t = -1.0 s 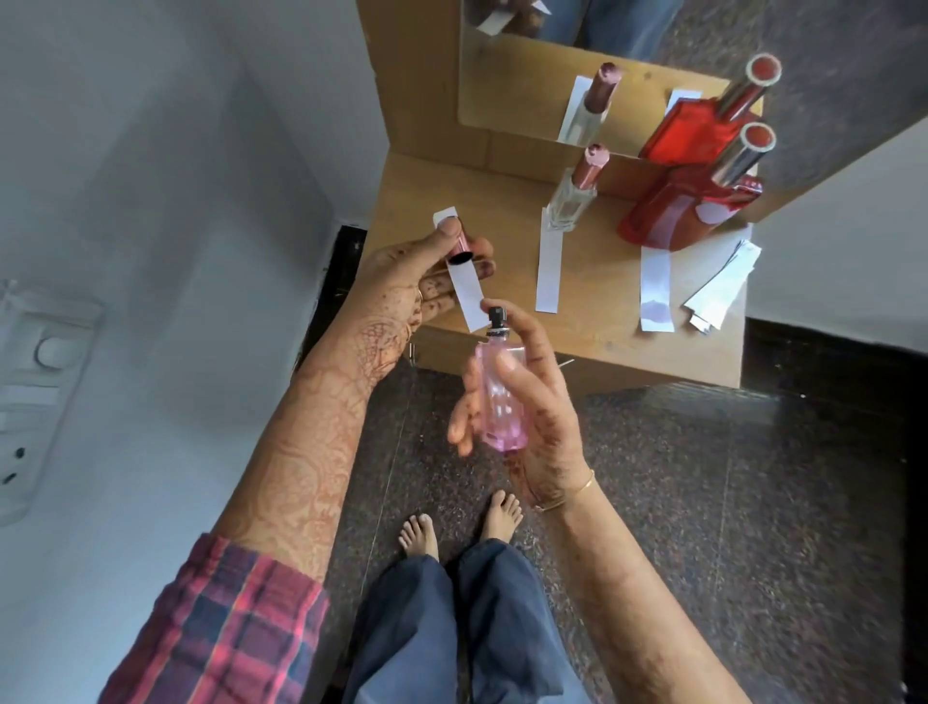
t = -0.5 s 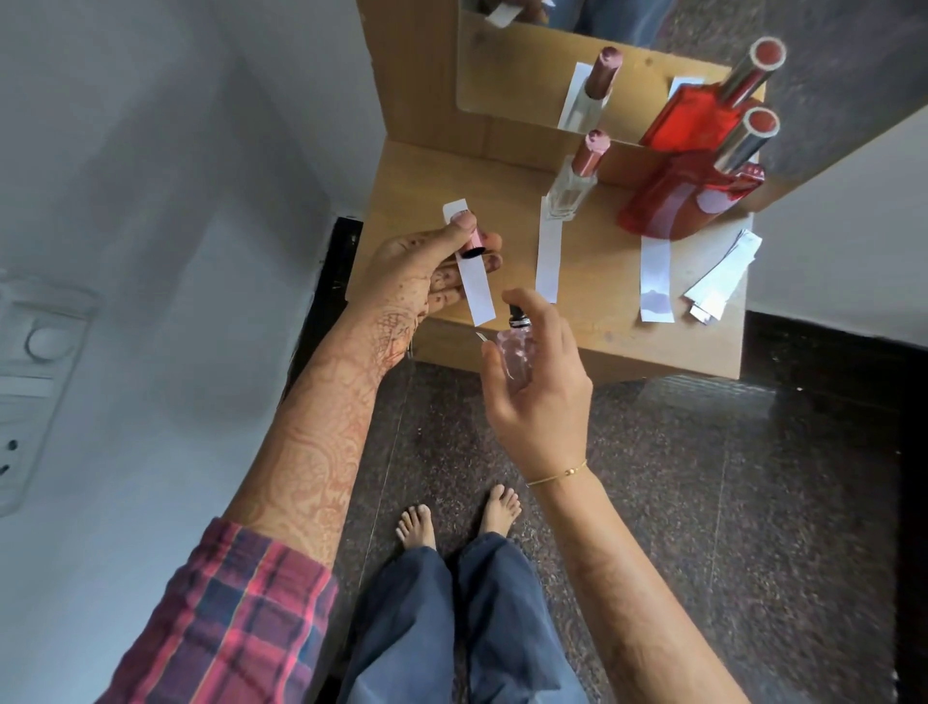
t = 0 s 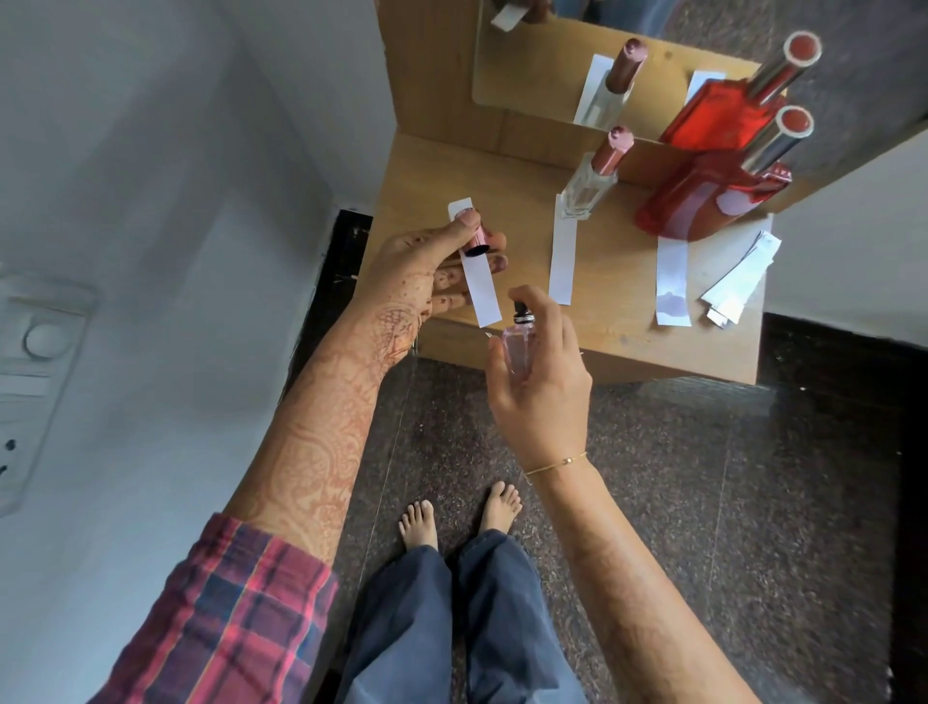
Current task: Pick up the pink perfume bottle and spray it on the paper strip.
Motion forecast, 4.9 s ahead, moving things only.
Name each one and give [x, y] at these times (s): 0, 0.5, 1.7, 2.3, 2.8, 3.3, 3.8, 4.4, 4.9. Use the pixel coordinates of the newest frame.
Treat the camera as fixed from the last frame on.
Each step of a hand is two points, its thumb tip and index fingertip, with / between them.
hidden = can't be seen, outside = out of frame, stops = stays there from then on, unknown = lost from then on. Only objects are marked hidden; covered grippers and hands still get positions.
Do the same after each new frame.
pink perfume bottle: [521, 348] [513, 335] [535, 272] [505, 193] [494, 164] stops
metallic pink perfume cap: [474, 237] [481, 242] [546, 223] [502, 151] [501, 123] stops
white paper strip: [476, 266] [478, 266] [497, 227] [476, 236] stops
left hand: [483, 217]/[498, 240] [486, 223]/[508, 246] [499, 228]/[511, 202] [470, 240]/[468, 213] [473, 234]/[461, 204] [470, 238]/[462, 206] [460, 231]/[452, 193] [561, 266]/[558, 223] [594, 273]/[585, 230]
right hand: [498, 339]/[514, 290] [486, 333]/[541, 274] [504, 288]/[563, 230] [485, 203]/[498, 168] [479, 181]/[494, 137] [493, 189]/[502, 134] [487, 244]/[525, 178] [639, 295]/[669, 257] [626, 283]/[642, 245]

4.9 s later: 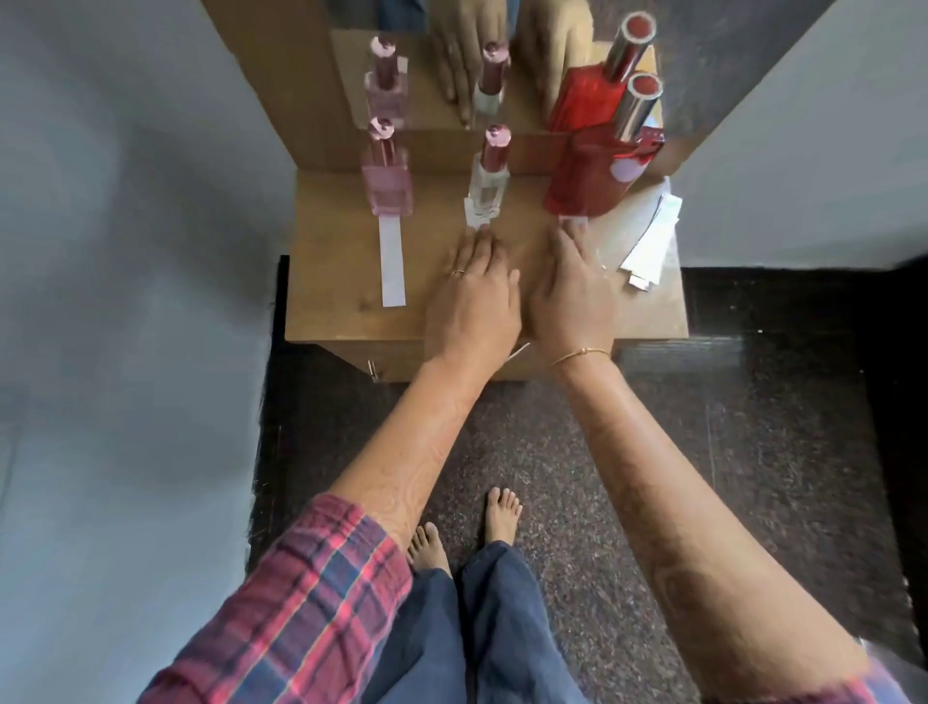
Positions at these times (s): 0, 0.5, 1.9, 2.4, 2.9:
left hand: [512, 264]/[496, 226] [486, 284]/[481, 247] [598, 249]/[606, 238] [592, 233]/[600, 221] [578, 246]/[587, 234]
right hand: [547, 267]/[555, 229] [455, 206]/[490, 162] [634, 233]/[695, 220] [657, 241]/[675, 211] [664, 221]/[675, 215]

